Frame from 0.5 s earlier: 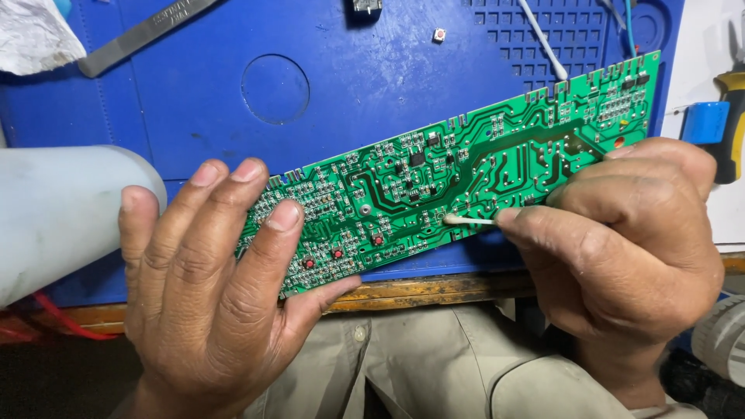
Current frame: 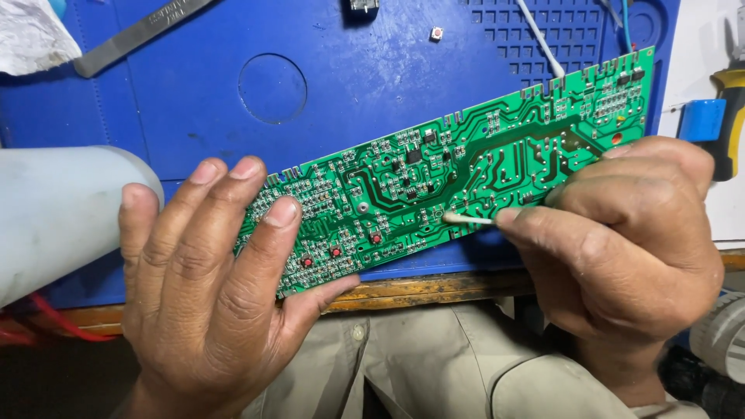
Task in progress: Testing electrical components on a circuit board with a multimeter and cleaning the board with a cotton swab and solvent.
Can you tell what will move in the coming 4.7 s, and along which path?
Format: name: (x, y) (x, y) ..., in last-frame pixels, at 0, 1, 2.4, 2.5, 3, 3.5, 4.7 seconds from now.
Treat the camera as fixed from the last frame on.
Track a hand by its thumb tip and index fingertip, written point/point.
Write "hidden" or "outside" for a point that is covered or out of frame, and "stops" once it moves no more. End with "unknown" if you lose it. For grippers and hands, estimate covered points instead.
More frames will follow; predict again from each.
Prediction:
white cotton swab: (487, 220) (476, 241) (474, 212) (466, 237) (469, 233) (469, 234) (454, 234)
right hand: (512, 214)/(499, 234) (494, 233)/(495, 241) (493, 209)/(492, 229) (483, 231)/(488, 238) (483, 226)/(494, 236) (484, 228)/(488, 234) (488, 223)/(478, 234)

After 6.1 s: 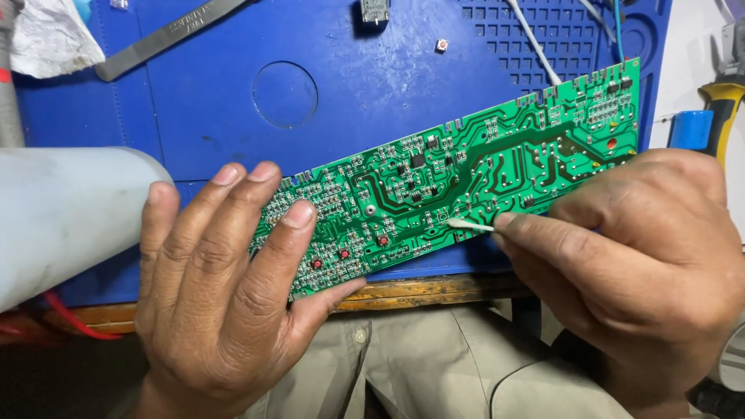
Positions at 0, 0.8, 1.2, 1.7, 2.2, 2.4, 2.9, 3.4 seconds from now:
white cotton swab: (489, 228) (487, 217) (519, 252) (639, 110) (642, 89) stops
right hand: (491, 231)/(506, 243) (501, 219)/(507, 228) (534, 260)/(541, 243) (657, 137)/(670, 107) (657, 130)/(664, 114) (657, 134)/(661, 116) stops

